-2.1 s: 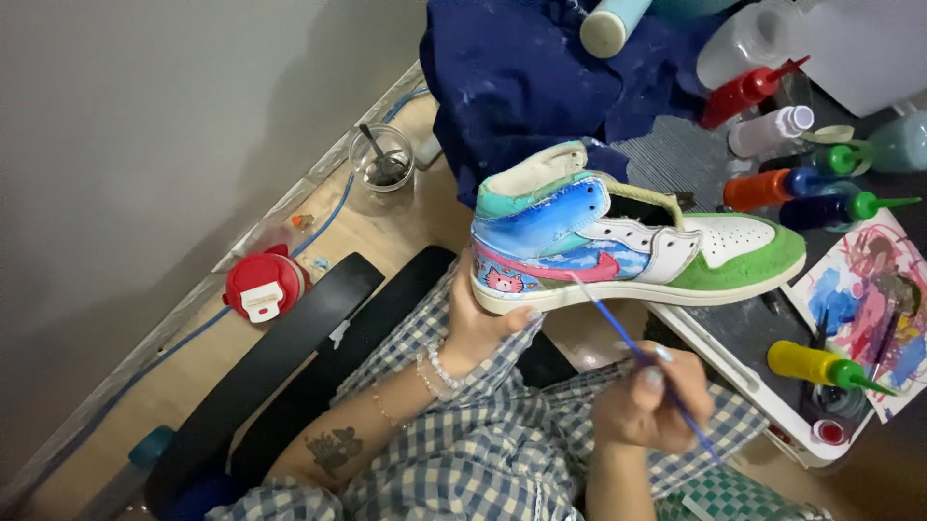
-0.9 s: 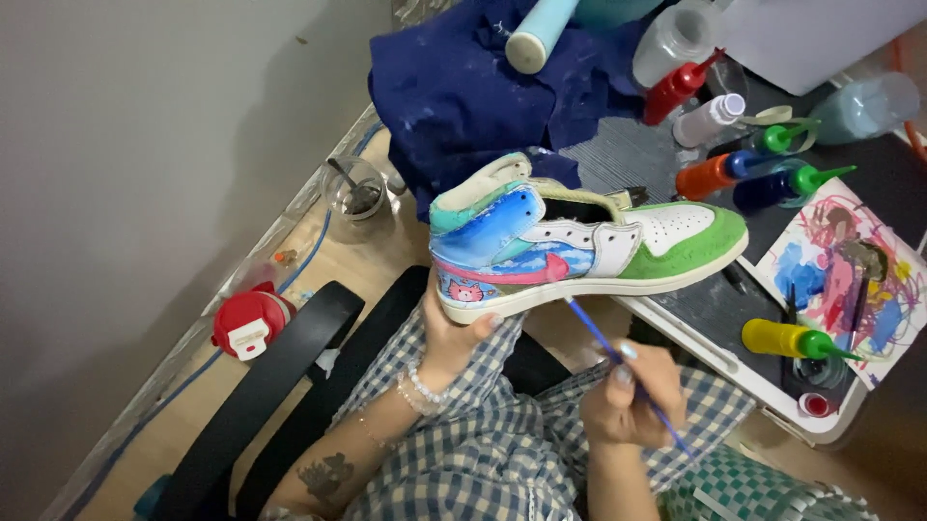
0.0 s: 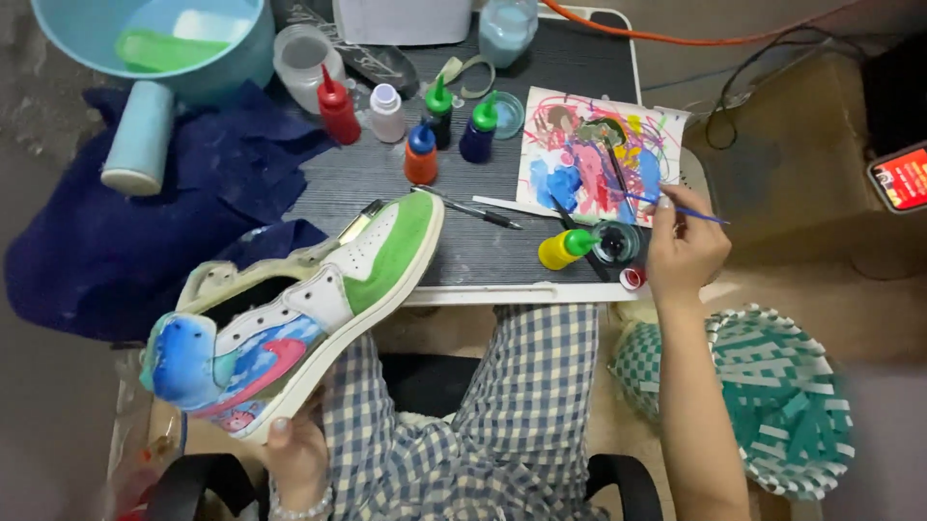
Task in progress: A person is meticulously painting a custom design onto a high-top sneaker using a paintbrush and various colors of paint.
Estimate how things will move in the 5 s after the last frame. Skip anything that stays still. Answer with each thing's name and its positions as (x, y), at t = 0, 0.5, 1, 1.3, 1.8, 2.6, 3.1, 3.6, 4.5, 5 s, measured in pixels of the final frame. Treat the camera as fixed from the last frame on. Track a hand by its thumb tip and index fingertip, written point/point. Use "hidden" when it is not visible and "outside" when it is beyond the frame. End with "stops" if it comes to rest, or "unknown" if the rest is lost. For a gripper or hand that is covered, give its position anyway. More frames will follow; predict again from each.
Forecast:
painted high-top sneaker: (297, 316) (303, 316) (307, 316) (305, 318) (290, 313) (291, 313) (291, 313) (289, 313) (321, 306) (334, 299)
thin blue paintbrush: (669, 207) (665, 108) outside (699, 143) (681, 200) (676, 195) (679, 198) (667, 195) (664, 188) (448, 377)
left hand: (285, 411)/(232, 371) (283, 409)/(216, 377) (285, 411)/(209, 380) (282, 412)/(212, 380) (280, 415)/(224, 376) (279, 413)/(214, 381) (281, 414)/(232, 370) (284, 414)/(229, 373) (303, 406)/(297, 394) (300, 409)/(246, 365)
right hand: (671, 200)/(663, 190) (664, 99)/(656, 88) outside (695, 128)/(687, 119) (678, 190)/(667, 180) (680, 186)/(670, 177) (679, 188)/(669, 182) (670, 188)/(659, 179) (683, 194)/(676, 181) (470, 390)/(475, 367)

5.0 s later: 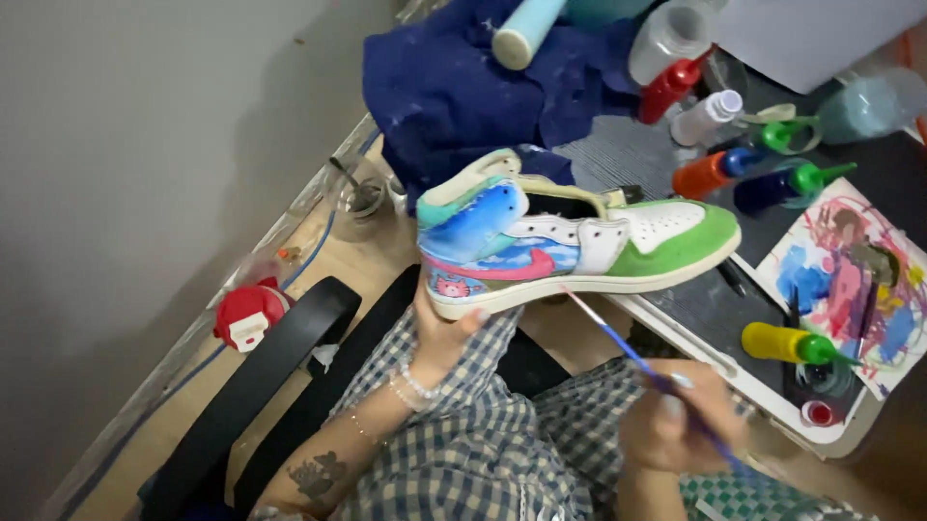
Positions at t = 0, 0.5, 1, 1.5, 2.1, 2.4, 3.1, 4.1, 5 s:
thin blue paintbrush: (658, 379) (615, 355) (585, 360) (583, 360) (607, 358) (600, 361) (626, 354) (614, 366) (557, 354)
right hand: (681, 405)/(691, 389) (624, 360)/(630, 348) (595, 372)/(602, 356) (594, 369)/(601, 358) (614, 358)/(620, 348) (609, 368)/(621, 358) (630, 357)/(640, 343) (621, 376)/(631, 366) (565, 354)/(563, 339)

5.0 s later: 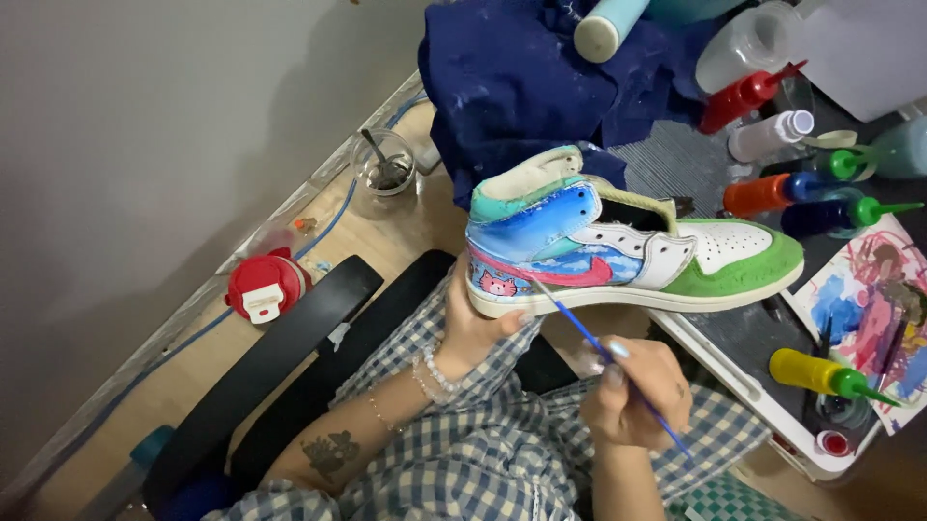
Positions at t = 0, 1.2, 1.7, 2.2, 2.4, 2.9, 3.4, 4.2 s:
painted high-top sneaker: (620, 246) (618, 245) (619, 245) (592, 248) (584, 247) (559, 241) (562, 233) (542, 235)
thin blue paintbrush: (611, 366) (621, 373) (661, 384) outside outside outside outside outside
left hand: (525, 314)/(492, 242) (525, 313)/(492, 238) (526, 314)/(490, 241) (516, 308)/(479, 244) (518, 303)/(489, 243) (497, 300)/(463, 238) (512, 299)/(479, 230) (467, 294)/(454, 265)
right hand: (621, 367)/(618, 351) (631, 384)/(635, 367) (667, 386)/(677, 380) outside outside outside outside outside

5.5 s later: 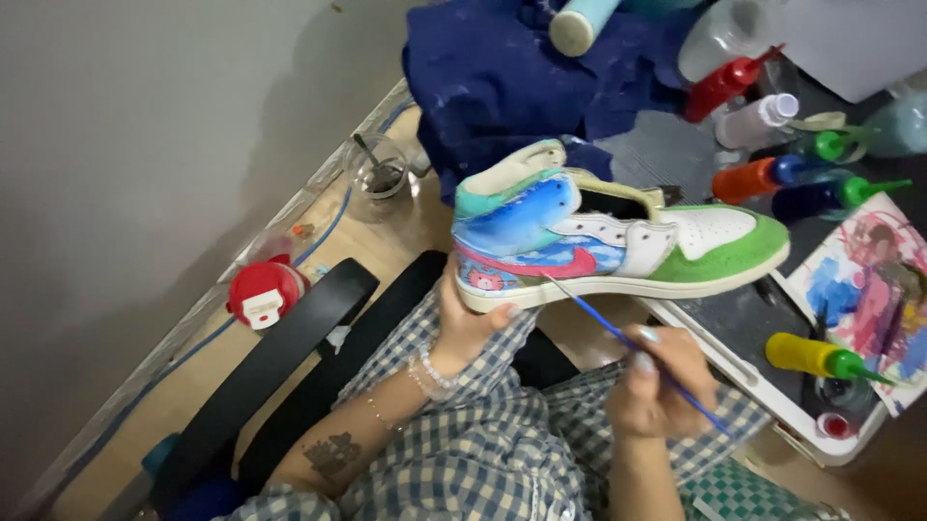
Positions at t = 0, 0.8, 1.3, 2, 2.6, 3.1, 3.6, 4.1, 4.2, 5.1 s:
painted high-top sneaker: (607, 239) (551, 234) (553, 233) (557, 237) (558, 237) (602, 234) (613, 234) stops
thin blue paintbrush: (637, 353) outside outside outside outside (755, 409) (655, 349) (677, 356) (666, 356) (682, 362)
left hand: (513, 306)/(478, 239) (495, 297)/(459, 235) (502, 299)/(467, 234) (502, 301)/(465, 232) (503, 301)/(466, 233) (515, 297)/(482, 242) stops
right hand: (655, 358)/(656, 344) outside outside outside outside (816, 437)/(813, 430) (666, 356)/(677, 345) (682, 363)/(697, 350) (680, 369)/(693, 356) (691, 365)/(702, 356)

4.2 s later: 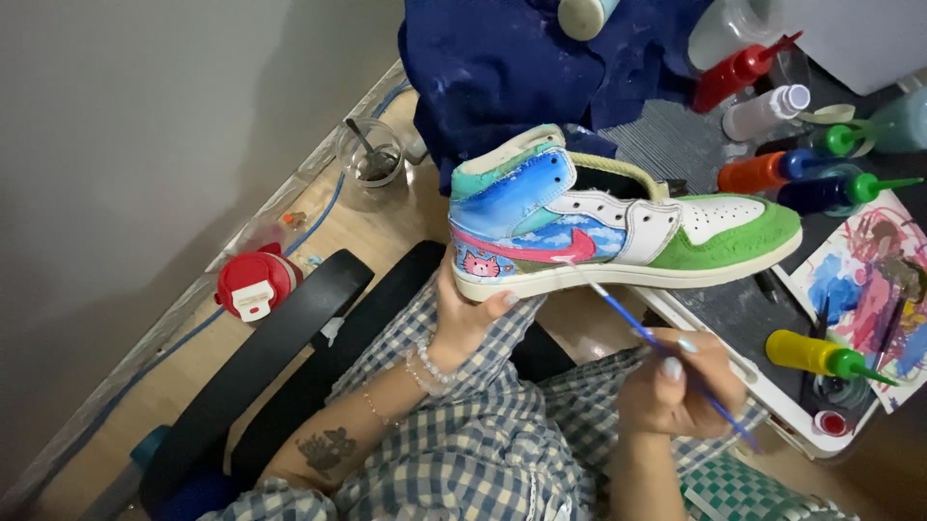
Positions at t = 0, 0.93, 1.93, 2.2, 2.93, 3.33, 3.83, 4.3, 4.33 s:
thin blue paintbrush: (662, 352) (679, 358) (636, 346) (624, 351) (638, 357) (639, 357) (646, 360) (670, 360) (670, 361)
right hand: (675, 365)/(689, 353) (688, 362)/(699, 353) (644, 349)/(648, 338) (631, 357)/(633, 346) (647, 366)/(659, 358) (648, 361)/(660, 356) (656, 361)/(664, 353) (678, 369)/(689, 362) (678, 369)/(688, 362)

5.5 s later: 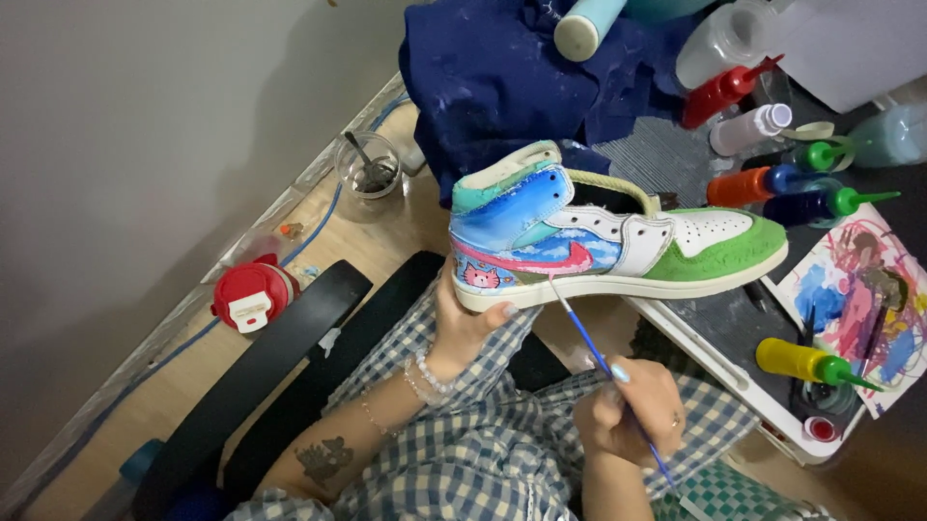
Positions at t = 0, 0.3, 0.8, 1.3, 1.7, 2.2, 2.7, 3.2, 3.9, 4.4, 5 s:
painted high-top sneaker: (605, 237) (606, 238) (606, 238) (605, 237) (605, 238) (606, 240) (605, 239) (605, 239) (577, 244) (600, 245) (610, 239)
thin blue paintbrush: (613, 384) (588, 370) (585, 365) (585, 358) (595, 366) (628, 370) (664, 375) (665, 376) outside (921, 222) (702, 344)
right hand: (607, 406)/(623, 375) (589, 398)/(601, 365) (590, 381)/(599, 357) (589, 373)/(596, 351) (594, 376)/(600, 352) (632, 366)/(638, 357) (669, 373)/(676, 368) (678, 374)/(685, 374) outside unknown

